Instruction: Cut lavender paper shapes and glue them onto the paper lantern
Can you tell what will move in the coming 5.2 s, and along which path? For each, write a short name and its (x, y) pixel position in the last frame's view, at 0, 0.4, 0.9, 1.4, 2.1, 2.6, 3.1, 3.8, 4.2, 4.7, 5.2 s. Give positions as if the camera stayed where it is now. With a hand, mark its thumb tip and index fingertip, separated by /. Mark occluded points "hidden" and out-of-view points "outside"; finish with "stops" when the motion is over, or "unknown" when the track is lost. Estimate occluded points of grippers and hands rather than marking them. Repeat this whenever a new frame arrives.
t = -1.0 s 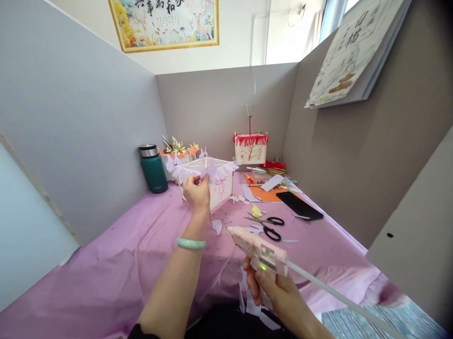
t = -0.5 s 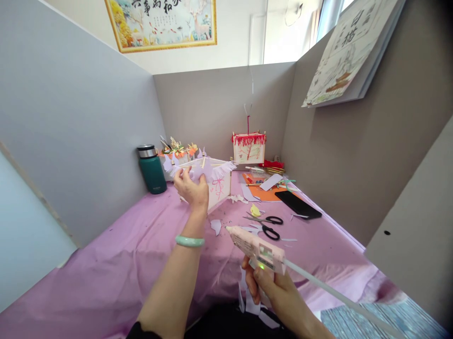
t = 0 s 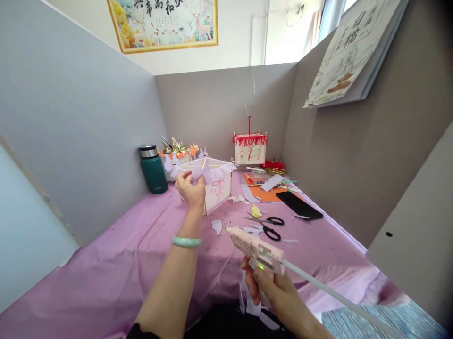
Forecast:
pink hot glue gun: (259, 252) (259, 251) (259, 252) (260, 252) (261, 250) (260, 250) (261, 249) (258, 221) (254, 218) (257, 218) (259, 218)
lavender paper cutout: (217, 226) (217, 226) (217, 226) (217, 226) (217, 226) (217, 226) (217, 226) (222, 232) (232, 233) (240, 230) (238, 233)
left hand: (200, 177)/(199, 178) (202, 174)/(197, 174) (201, 175)/(199, 178) (199, 185)/(189, 180) (194, 196)/(193, 197) (185, 184)/(184, 185) (182, 194)/(184, 195) (227, 224)/(229, 223) (234, 223)/(230, 224) (237, 226)/(237, 219) unknown
right hand: (251, 265)/(244, 268) (252, 264)/(244, 267) (253, 263)/(243, 268) (254, 262)/(244, 266) (254, 261)/(245, 265) (255, 261)/(247, 265) (254, 258)/(246, 262) (241, 233)/(244, 229) (237, 231)/(239, 225) (240, 229)/(241, 226) (243, 231)/(245, 222)

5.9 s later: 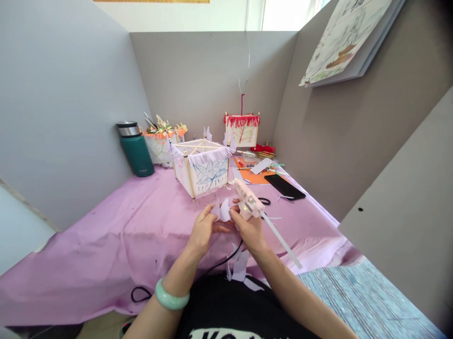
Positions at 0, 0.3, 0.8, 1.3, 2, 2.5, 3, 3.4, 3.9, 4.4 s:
pink hot glue gun: (248, 199) (251, 199) (253, 207) (249, 229) (247, 229) (246, 229) (246, 228) (256, 206) (253, 206) (252, 207)
lavender paper cutout: (222, 211) (222, 213) (215, 219) (206, 220) (206, 220) (206, 220) (204, 218) (188, 177) (186, 154) (185, 154)
left hand: (223, 214)/(223, 205) (225, 214)/(222, 213) (215, 217)/(215, 213) (203, 218)/(203, 204) (201, 219)/(203, 203) (201, 219)/(203, 204) (200, 217)/(198, 202) (189, 181)/(184, 179) (186, 159)/(181, 160) (185, 159)/(174, 153)
right hand: (233, 209)/(235, 202) (234, 210)/(237, 202) (240, 218)/(237, 216) (240, 245)/(235, 250) (238, 244)/(236, 254) (237, 243)/(236, 255) (237, 244)/(236, 256) (246, 216)/(243, 221) (243, 215)/(241, 218) (243, 216)/(241, 218)

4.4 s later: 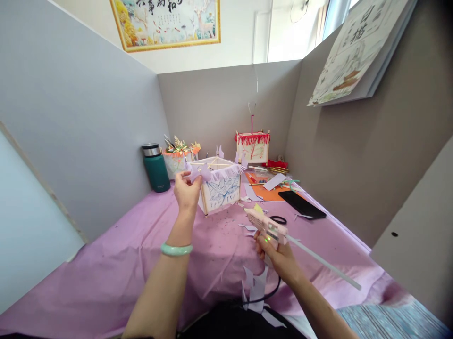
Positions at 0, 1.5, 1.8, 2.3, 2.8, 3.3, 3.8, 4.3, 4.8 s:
pink hot glue gun: (268, 226) (268, 228) (267, 228) (268, 228) (268, 227) (268, 229) (286, 223) (207, 213) (143, 212)
left hand: (200, 177)/(190, 171) (201, 173)/(198, 174) (204, 179)/(196, 171) (201, 173)/(198, 174) (202, 175)/(200, 172) (202, 174)/(201, 174) (217, 208)/(219, 203) (210, 245)/(210, 232) (142, 214)/(133, 222)
right hand: (258, 236)/(256, 238) (258, 237)/(255, 239) (257, 238)/(254, 238) (258, 238)/(254, 239) (258, 238)/(254, 237) (258, 238)/(254, 237) (275, 228)/(263, 224) (222, 245)/(216, 231) (276, 223)/(276, 223)

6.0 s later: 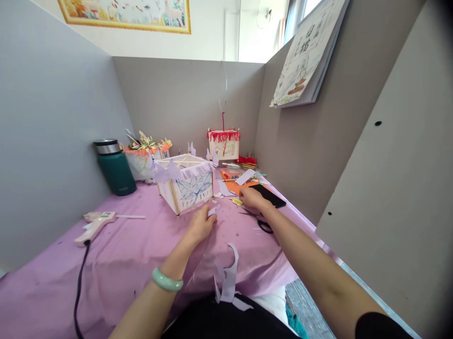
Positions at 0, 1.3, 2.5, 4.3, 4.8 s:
large curved lavender paper offcut: (229, 278) (229, 278) (229, 278) (217, 255) (209, 249)
bunch of small lavender paper scraps: (212, 211) (197, 211) hidden hidden hidden
left hand: (215, 215)/(215, 216) (201, 204)/(194, 216) (201, 205)/(202, 207) (214, 231)/(209, 238) unknown
right hand: (242, 199)/(239, 198) (238, 203)/(241, 206) (245, 193)/(243, 192) (265, 220)/(262, 220) (246, 233)/(248, 239)

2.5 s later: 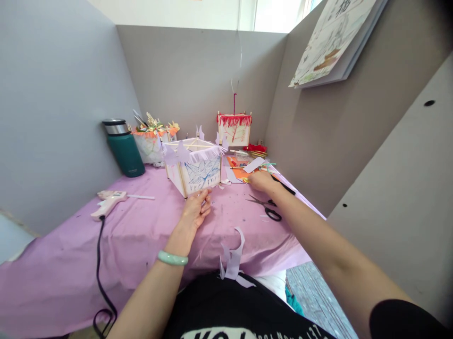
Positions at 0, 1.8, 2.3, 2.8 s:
large curved lavender paper offcut: (234, 258) (224, 238) (216, 232) (209, 226)
left hand: (208, 190)/(210, 192) (221, 215)/(216, 221) unknown
right hand: (253, 181)/(251, 180) (272, 208)/(269, 208) (254, 219)/(255, 225) (229, 240)/(223, 238)

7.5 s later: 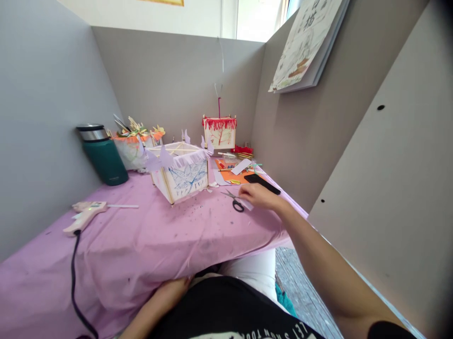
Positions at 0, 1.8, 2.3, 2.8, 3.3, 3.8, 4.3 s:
left hand: (195, 273)/(196, 271) (197, 201)/(200, 199) (199, 199)/(203, 201) (202, 201)/(204, 203) stops
right hand: (241, 196)/(240, 199) (230, 184)/(230, 186) (229, 185)/(230, 185) (229, 183)/(229, 185) (225, 184)/(229, 182) (226, 184)/(228, 183) (238, 188)/(236, 188)

